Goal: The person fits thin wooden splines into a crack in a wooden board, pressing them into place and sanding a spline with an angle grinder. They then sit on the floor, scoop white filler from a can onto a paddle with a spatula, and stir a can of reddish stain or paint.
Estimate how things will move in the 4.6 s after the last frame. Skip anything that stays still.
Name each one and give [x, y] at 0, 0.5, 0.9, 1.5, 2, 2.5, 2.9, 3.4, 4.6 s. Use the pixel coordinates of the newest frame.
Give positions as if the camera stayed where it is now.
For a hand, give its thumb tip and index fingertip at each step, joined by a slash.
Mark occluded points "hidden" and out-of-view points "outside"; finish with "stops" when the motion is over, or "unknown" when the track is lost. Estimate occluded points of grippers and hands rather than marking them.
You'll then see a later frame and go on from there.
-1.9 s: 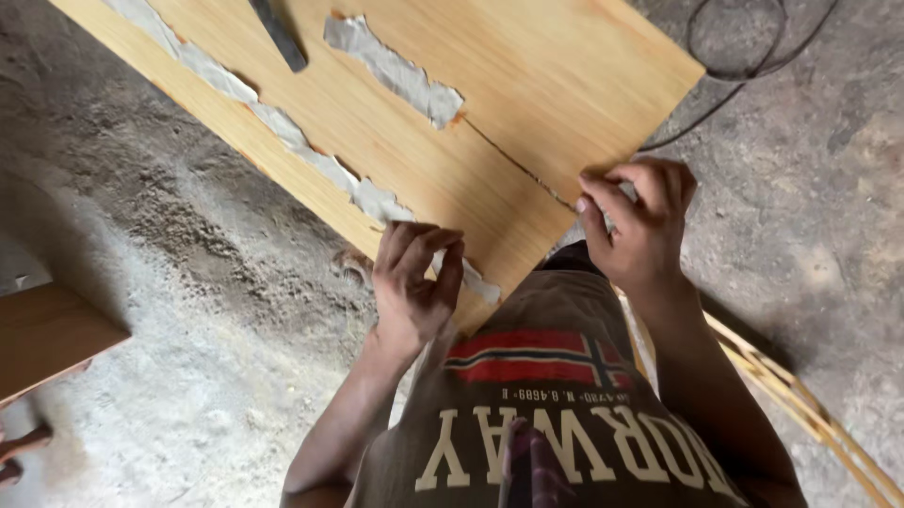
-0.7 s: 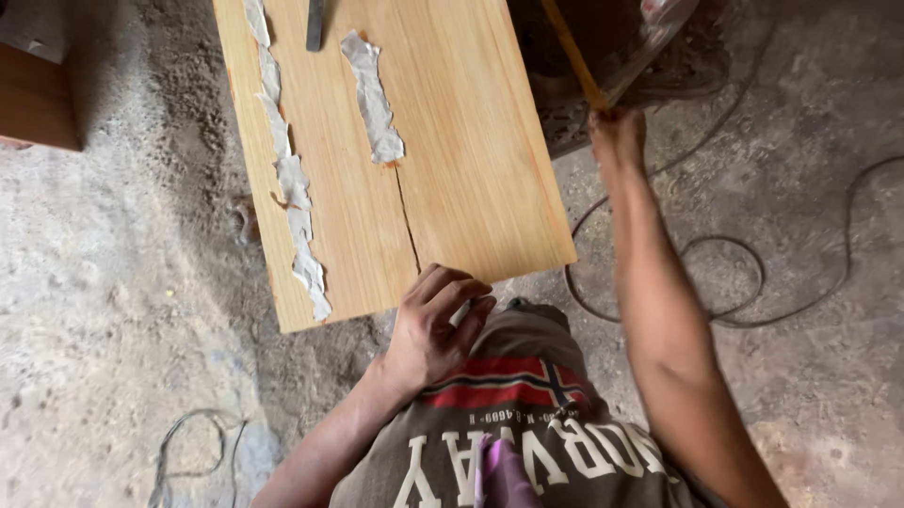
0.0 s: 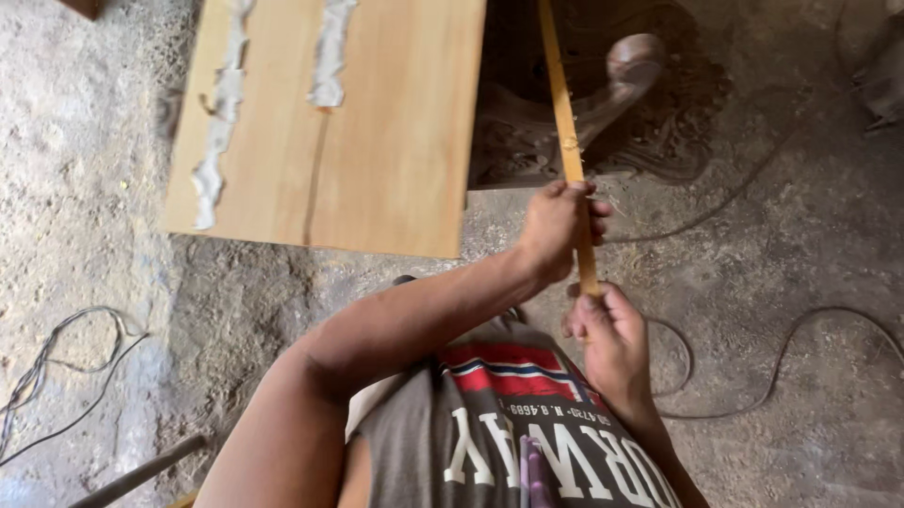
long thin wooden strip: [565, 127] [540, 122] [586, 132] [536, 194] [477, 333] [466, 355] [455, 361] [449, 344] [492, 349]
left hand: [583, 181]/[596, 188] [504, 239]/[501, 242] [465, 332]/[461, 332] [440, 350]/[403, 316] [387, 367]/[370, 353] [400, 362]/[376, 323] [321, 377]/[296, 372] [317, 353]/[269, 356] [380, 349]/[368, 348]
right hand: [585, 301]/[571, 304] [600, 219]/[603, 192] [532, 203]/[532, 192] [484, 252]/[502, 236] [504, 314]/[504, 302] [442, 334]/[460, 334] [437, 326]/[454, 327] [421, 319]/[444, 324] [414, 347]/[436, 340]

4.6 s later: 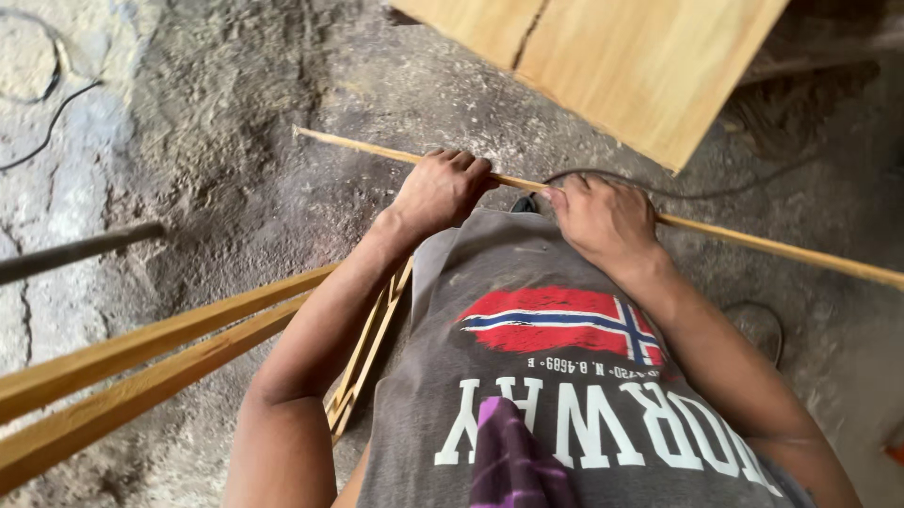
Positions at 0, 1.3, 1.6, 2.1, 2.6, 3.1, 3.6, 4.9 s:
long thin wooden strip: [661, 217] outside [857, 154] outside outside outside stops
short wooden spline with knot: hidden [598, 165] [846, 159] outside [792, 94] [788, 113] [731, 235] [541, 52]
left hand: [496, 185]/[479, 180] [562, 161]/[562, 159] [801, 196]/[825, 178] outside [781, 173]/[765, 147] [729, 174]/[726, 161] [775, 208]/[760, 208] [543, 76]/[563, 55]
right hand: [550, 194]/[567, 194] [733, 187]/[748, 175] [871, 165]/[864, 169] outside outside/[892, 73] outside [829, 208]/[847, 203] [558, 150]/[575, 121]

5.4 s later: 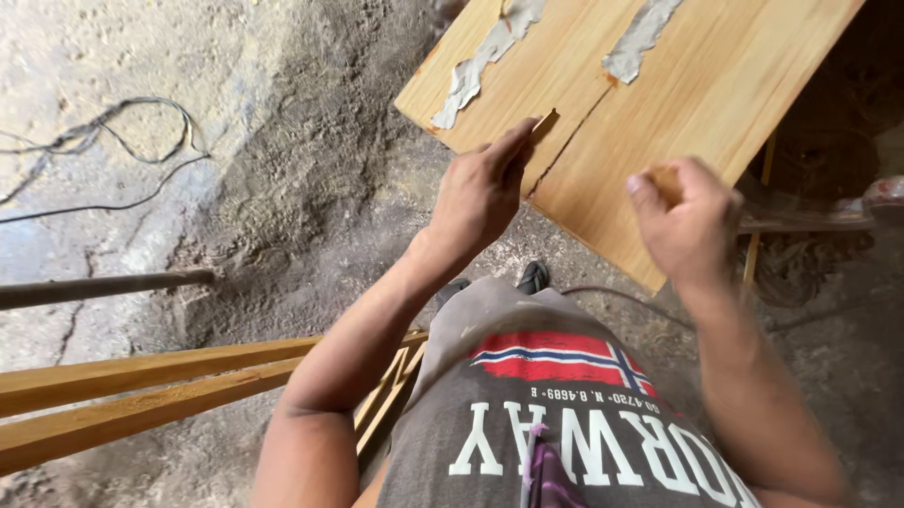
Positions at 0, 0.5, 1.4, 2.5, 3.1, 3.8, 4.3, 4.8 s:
short wooden spline with knot: [534, 135] [593, 97] [466, 204] [582, 138] [580, 146] [510, 254] [534, 203] [555, 170]
wooden offcut with bent splintered tip: [661, 181] [670, 163] [686, 152] [680, 170] stops
left hand: [528, 157]/[528, 126] [584, 125]/[567, 129] [464, 218]/[455, 214] [511, 171]/[531, 142] [507, 155]/[528, 136] [502, 167]/[525, 146] [504, 173]/[525, 151] [503, 179]/[524, 161]
right hand: [634, 174]/[648, 172] [649, 163]/[664, 154] [665, 156]/[667, 136] [542, 198]/[576, 161] [533, 212]/[574, 171] [493, 290]/[519, 270] [503, 252]/[526, 234] [517, 217]/[548, 202]

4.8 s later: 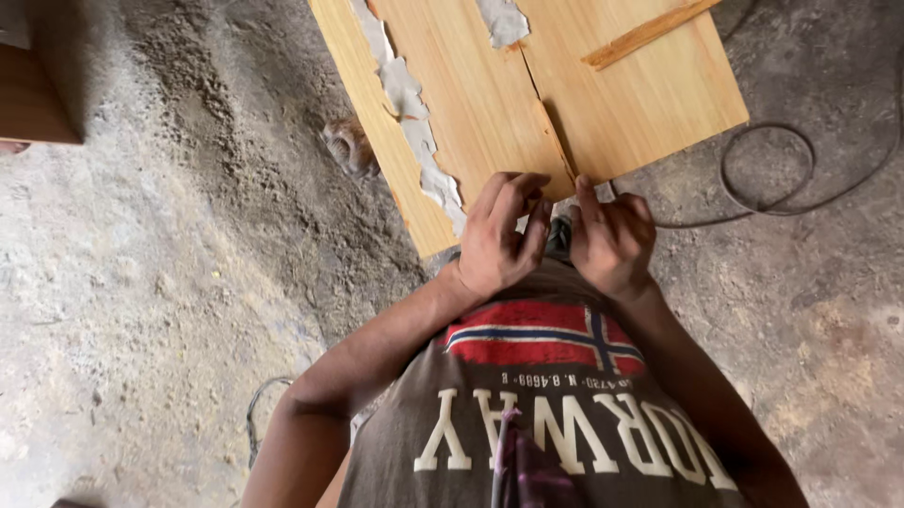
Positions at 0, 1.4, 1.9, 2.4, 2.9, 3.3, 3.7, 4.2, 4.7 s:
short wooden spline with knot: [559, 147] [643, 155] [538, 107] [412, 148] [343, 171] [594, 111] [696, 142] outside outside
wooden offcut with bent splintered tip: [650, 31] [650, 31] [650, 31] [650, 31] [641, 30] [634, 30] outside outside outside
left hand: [542, 204]/[542, 179] [585, 225]/[574, 178] [568, 163]/[559, 174] [400, 192]/[381, 181] [396, 198]/[399, 188] [627, 141]/[618, 133] [715, 169]/[707, 161] outside outside
right hand: [577, 205]/[589, 173] [697, 221]/[674, 240] [604, 184]/[608, 171] [438, 135]/[433, 118] [506, 115]/[483, 89] [617, 48]/[632, 28] outside outside outside

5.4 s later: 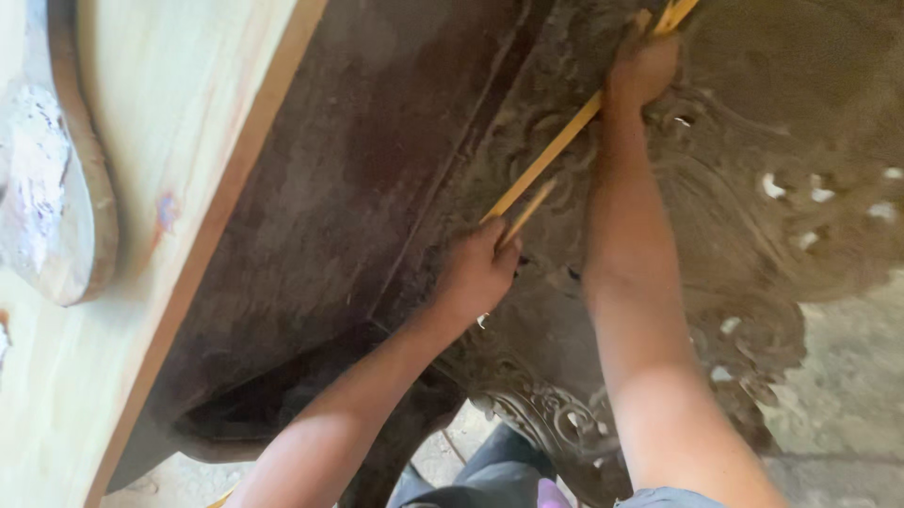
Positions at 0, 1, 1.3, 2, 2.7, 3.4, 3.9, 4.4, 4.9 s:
long thin wooden strip: [596, 106] [390, 421] [70, 500] outside outside outside outside stops
short wooden spline with knot: [524, 216] outside outside outside outside outside outside outside outside
wooden offcut with bent splintered tip: [661, 21] [413, 453] outside hidden hidden outside outside stops
left hand: [518, 240]/[502, 243] outside outside outside outside outside outside outside outside
right hand: outside/[662, 13] [410, 402]/[411, 388] outside outside outside outside outside outside outside

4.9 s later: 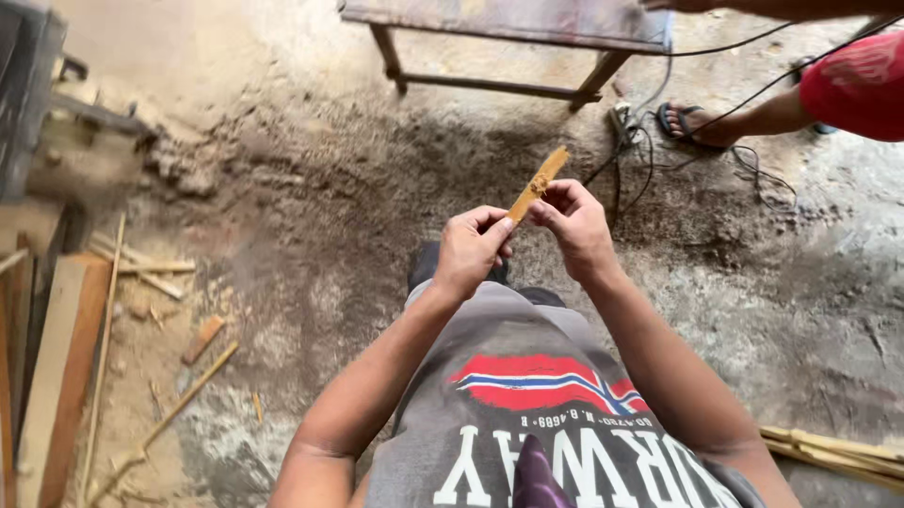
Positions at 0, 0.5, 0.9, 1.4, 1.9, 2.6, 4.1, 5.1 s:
short wooden spline with knot: [533, 192] [576, 116] [608, 110] [609, 118] [591, 82] [564, 84] [551, 31] [555, 33]
left hand: [509, 221]/[516, 222] [530, 132]/[536, 121] [560, 124]/[561, 123] [555, 123]/[559, 122] [536, 94]/[537, 102] [514, 70]/[513, 83] [574, 53]/[586, 63] [535, 41]/[545, 16]
right hand: [537, 204]/[541, 190] [579, 128]/[574, 120] [610, 115]/[615, 119] [611, 128]/[657, 118] [606, 79]/[658, 42] [605, 107]/[644, 88] [573, 52]/[587, 43] [569, 65]/[584, 62]

